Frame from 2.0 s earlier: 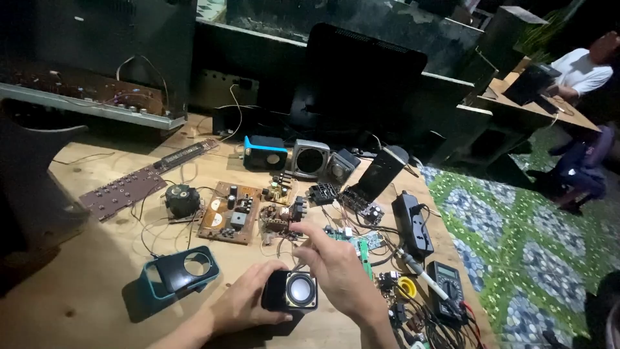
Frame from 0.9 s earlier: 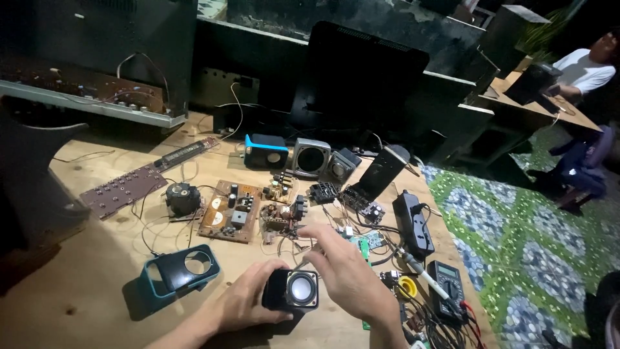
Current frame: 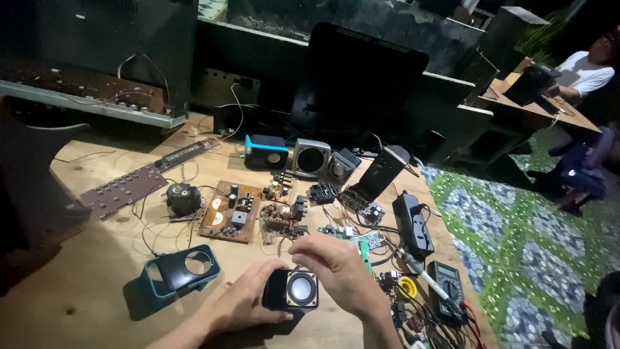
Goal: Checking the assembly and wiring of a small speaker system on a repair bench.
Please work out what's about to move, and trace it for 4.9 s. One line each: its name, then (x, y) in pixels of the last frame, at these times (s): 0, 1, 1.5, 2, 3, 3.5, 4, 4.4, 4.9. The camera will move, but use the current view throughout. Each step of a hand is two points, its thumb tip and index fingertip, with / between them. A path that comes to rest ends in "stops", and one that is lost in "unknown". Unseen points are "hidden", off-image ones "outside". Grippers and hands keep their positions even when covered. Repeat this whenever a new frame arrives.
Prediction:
thin metal screwdriver: (298, 266) (302, 262) (303, 261) (301, 262) (300, 262) (299, 265) (308, 255) (303, 261) (301, 264)
right hand: (295, 256)/(292, 258) (306, 263)/(289, 249) (303, 252)/(299, 233) (303, 252)/(293, 231) (301, 250)/(297, 238) (303, 255)/(289, 246) (307, 244)/(306, 236) (304, 253)/(294, 232) (305, 255)/(294, 234)

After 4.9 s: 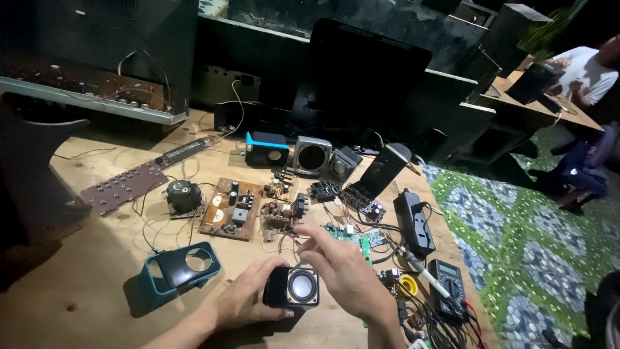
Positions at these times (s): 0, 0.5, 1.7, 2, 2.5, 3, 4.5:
right hand: (306, 252)/(294, 231) (307, 251)/(291, 235) (303, 246)/(291, 221) (303, 248)/(304, 240) (302, 243)/(302, 236) (298, 248)/(294, 229) (305, 251)/(295, 240)

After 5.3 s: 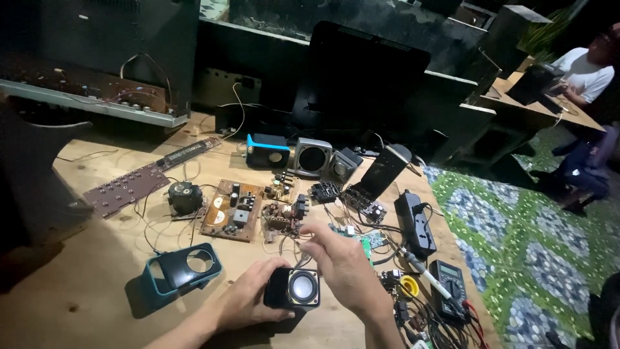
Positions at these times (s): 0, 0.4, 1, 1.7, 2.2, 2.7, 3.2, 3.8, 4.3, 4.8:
thin metal screwdriver: (303, 258) (302, 260) (324, 252) (326, 260) (325, 260) (325, 260) (324, 261) (324, 262) (337, 274) (327, 285)
right hand: (306, 244)/(303, 237) (308, 252)/(296, 238) (326, 242)/(327, 243) (330, 241)/(330, 247) (329, 242)/(329, 247) (331, 243)/(329, 246) (332, 249)/(325, 250) (324, 244)/(323, 240) (342, 267)/(337, 251) (327, 270)/(327, 274)

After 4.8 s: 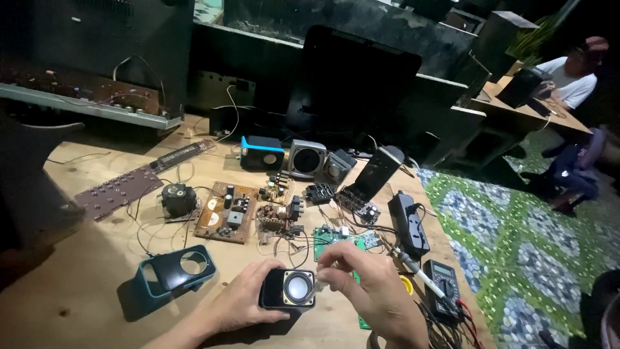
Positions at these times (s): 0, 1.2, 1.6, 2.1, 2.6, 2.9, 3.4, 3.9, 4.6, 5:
thin metal screwdriver: (322, 283) (302, 278) (302, 277) (302, 277) (302, 277) (301, 278) (301, 277) (298, 282) (292, 289) (326, 272)
right hand: (322, 268)/(321, 272) (304, 266)/(300, 269) (306, 264)/(300, 267) (304, 265)/(301, 268) (304, 266)/(299, 267) (303, 264)/(299, 266) (303, 264)/(298, 266) (298, 275)/(297, 277) (290, 273)/(296, 273) (342, 257)/(333, 256)

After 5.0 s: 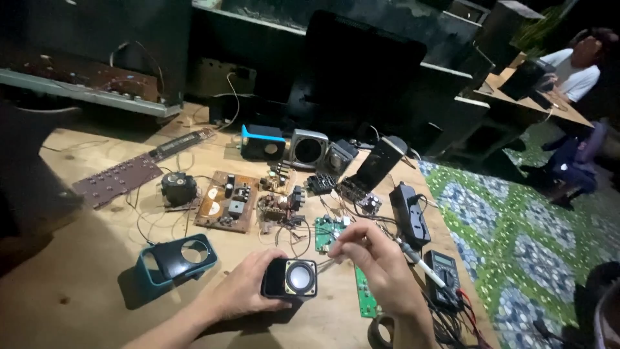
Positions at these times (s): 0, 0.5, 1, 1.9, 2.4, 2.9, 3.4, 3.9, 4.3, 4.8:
thin metal screwdriver: (330, 260) (328, 262) (326, 262) (322, 282) (322, 283) (312, 291) (321, 284) (315, 285) (317, 279) (318, 279)
right hand: (346, 246)/(338, 245) (367, 225)/(356, 260) (359, 228)/(351, 264) (345, 243)/(345, 271) (340, 247)/(341, 273) (321, 269)/(340, 293) (341, 257)/(356, 282) (331, 262)/(334, 292) (327, 256)/(315, 268) (332, 237)/(315, 240)

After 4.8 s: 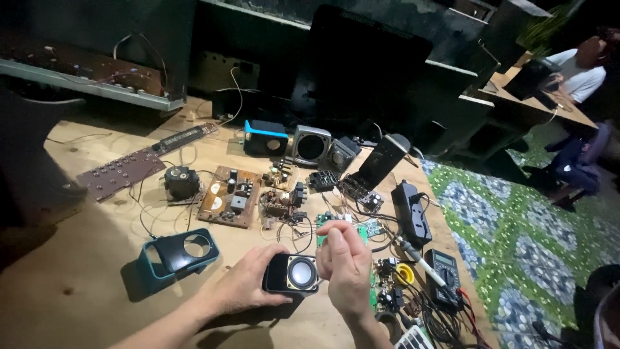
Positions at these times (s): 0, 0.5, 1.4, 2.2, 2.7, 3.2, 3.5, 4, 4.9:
thin metal screwdriver: (320, 274) (304, 253) (305, 248) (323, 248) (321, 247) (319, 245) (315, 246) (307, 244) (303, 245)
right hand: (334, 232)/(317, 236) (319, 243)/(301, 248) (319, 236)/(304, 243) (348, 196)/(330, 201) (347, 195)/(329, 201) (346, 195)/(327, 201) (343, 195)/(323, 203) (333, 203)/(314, 208) (317, 203)/(300, 210)

